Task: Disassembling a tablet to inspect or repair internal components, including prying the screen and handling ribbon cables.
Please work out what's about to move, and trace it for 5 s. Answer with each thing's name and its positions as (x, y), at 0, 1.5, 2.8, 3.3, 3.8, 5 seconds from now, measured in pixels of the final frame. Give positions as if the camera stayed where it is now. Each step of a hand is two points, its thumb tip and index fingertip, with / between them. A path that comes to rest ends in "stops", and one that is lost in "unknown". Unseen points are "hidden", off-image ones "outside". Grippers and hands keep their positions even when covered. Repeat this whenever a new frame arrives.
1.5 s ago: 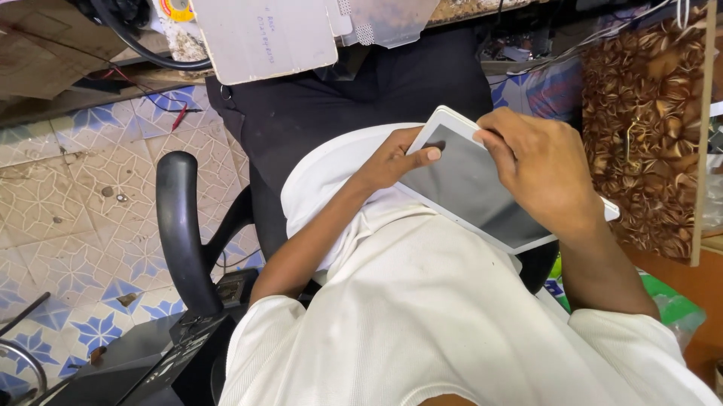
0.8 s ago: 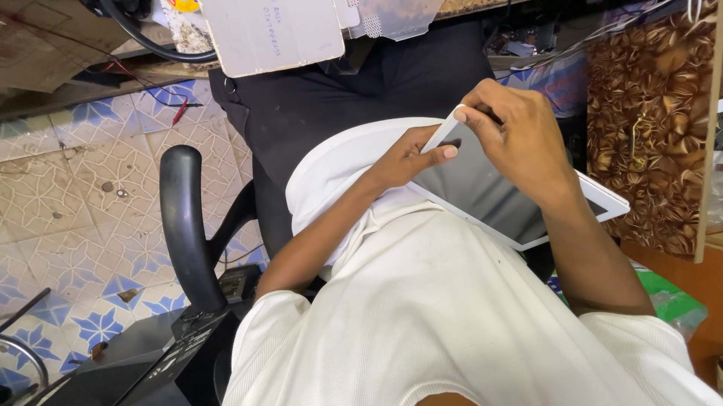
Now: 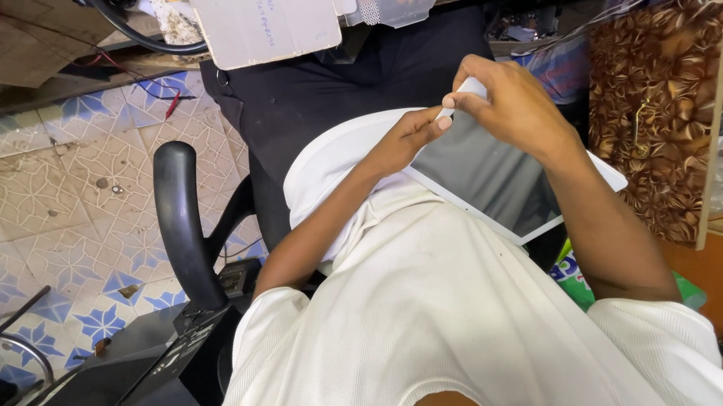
white tablet: (503, 169) (522, 113) (547, 70) (560, 35) (585, 5) (512, 13)
left hand: (449, 118)/(430, 135) (460, 119)/(458, 133) (482, 140)/(470, 147) (473, 129)/(460, 140) (464, 128)/(438, 142) (431, 111)/(439, 104)

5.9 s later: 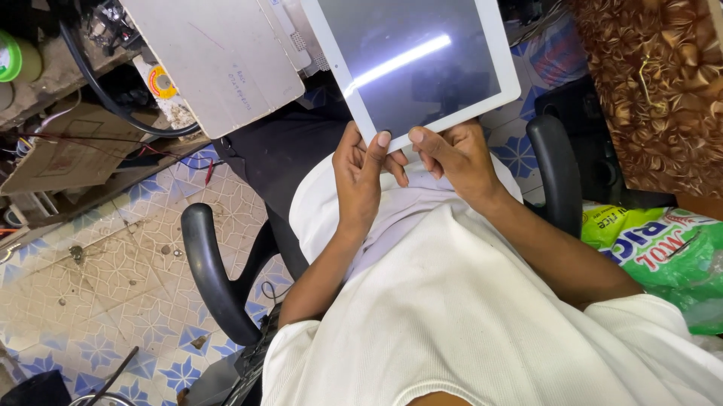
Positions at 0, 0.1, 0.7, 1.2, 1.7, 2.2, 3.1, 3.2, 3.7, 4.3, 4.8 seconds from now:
white tablet: (409, 47) (409, 48) (380, 78) (357, 84) (355, 87) (346, 81) (359, 89) (367, 92) (448, 160) (424, 163) (416, 164)
left hand: (382, 133)/(385, 131) (385, 134)/(388, 132) (366, 113)/(373, 99) (342, 119)/(349, 104) (341, 119)/(348, 104) (335, 118)/(344, 104) (355, 123)/(345, 96) (368, 134)/(357, 108) (403, 174)/(404, 168) (395, 175)/(393, 176) (397, 175)/(401, 160)
right hand: (416, 130)/(424, 164) (415, 133)/(423, 169) (397, 179)/(423, 194) (417, 170)/(445, 183) (416, 176)/(441, 185) (390, 169)/(414, 181) (466, 146)/(467, 145) (477, 136)/(476, 132) (502, 156)/(495, 134) (439, 162)/(443, 154) (434, 161)/(444, 152)

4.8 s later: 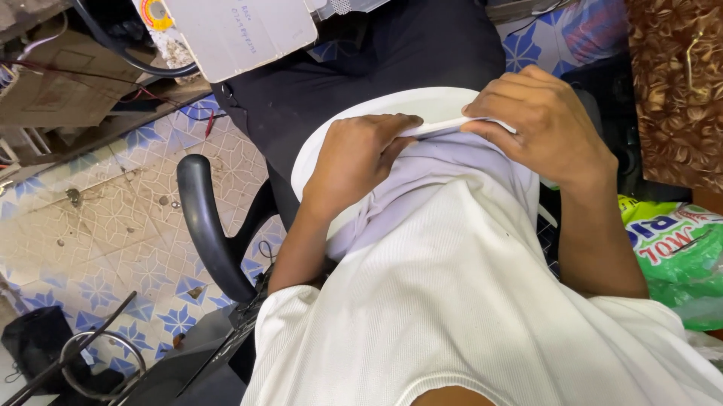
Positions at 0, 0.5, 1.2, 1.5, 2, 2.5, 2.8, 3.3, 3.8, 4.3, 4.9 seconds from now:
white tablet: (435, 127) (426, 124) (429, 95) (431, 86) (417, 28) (369, 62) (262, 82) (408, 139) (419, 66) outside outside
beige folio tablet case with clear back: (258, 28) (258, 28) (258, 28) (258, 28) (258, 28) (258, 28) (258, 28) (258, 28) (258, 28) (258, 28) outside
left hand: (412, 138)/(418, 121) (414, 136)/(416, 117) (375, 86)/(380, 75) (369, 76)/(377, 67) (302, 39)/(314, 28) (338, 47)/(358, 88) (328, 74)/(356, 100) (332, 58)/(324, 94) (201, 49)/(228, 63) (179, 37)/(159, 38) (206, 50)/(170, 19)
right hand: (457, 125)/(468, 117) (440, 122)/(447, 115) (501, 80)/(507, 87) (502, 73)/(504, 76) (456, 74)/(455, 61) (347, 188)/(379, 94) (344, 210)/(323, 166) (501, 100)/(448, 95) (499, 45)/(503, 52) outside outside

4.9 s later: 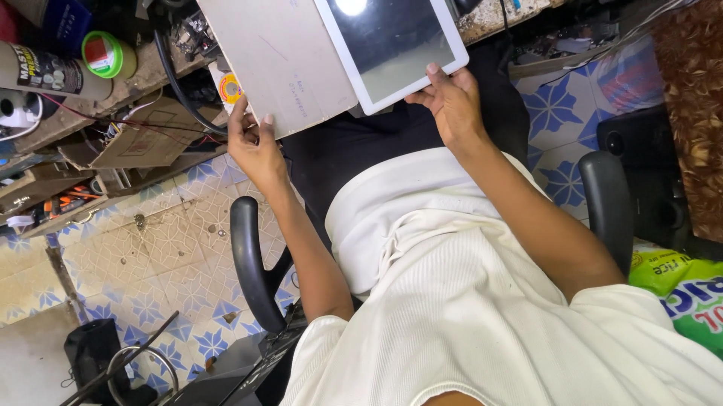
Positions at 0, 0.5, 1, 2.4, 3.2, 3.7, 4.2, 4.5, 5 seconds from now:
white tablet: (387, 34) (389, 31) (374, 51) (349, 133) (326, 203) (318, 195) (377, 176) hidden hidden
beige folio tablet case with clear back: (288, 59) (299, 63) (306, 81) (342, 140) (302, 224) (294, 213) (353, 196) (424, 170) (498, 192)
left hand: (266, 119)/(242, 98) (264, 117)/(238, 97) (269, 127)/(239, 100) (320, 118)/(337, 106) (311, 157)/(330, 156) (306, 151)/(333, 157) (265, 141)/(296, 125) (301, 180)/(337, 164) (432, 262)/(432, 229)
right hand: (428, 65)/(427, 62) (436, 58)/(436, 70) (446, 49)/(452, 53) (394, 184)/(394, 164) (369, 254)/(361, 264) (369, 265)/(364, 272) (444, 218)/(459, 201) (553, 171)/(567, 152) (607, 158)/(599, 146)

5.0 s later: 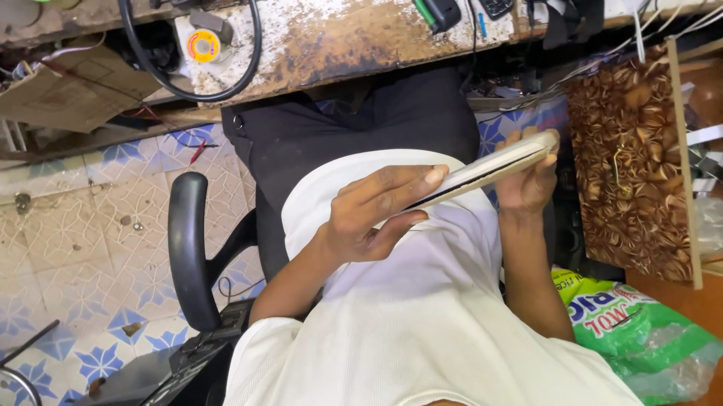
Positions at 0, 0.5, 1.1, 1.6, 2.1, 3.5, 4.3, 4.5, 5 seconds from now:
beige folio tablet case with clear back: (474, 175) (449, 134) (455, 147) (441, 161) (451, 173) (482, 148) (415, 114) (387, 130) (382, 142)
left hand: (430, 216)/(440, 178) (382, 133)/(371, 85) (352, 109)/(370, 111) (344, 121)/(356, 116) (377, 138)/(382, 115) (427, 274)/(446, 143) (336, 131)/(344, 103) (301, 112)/(324, 93) (305, 127)/(338, 137)
right hand: (554, 161)/(545, 153) (557, 134)/(556, 133) (595, 149)/(556, 115) (581, 152)/(545, 121) (598, 161)/(552, 132) (561, 127)/(528, 116) (514, 170)/(506, 135) (480, 224)/(473, 154) (446, 268)/(451, 192)

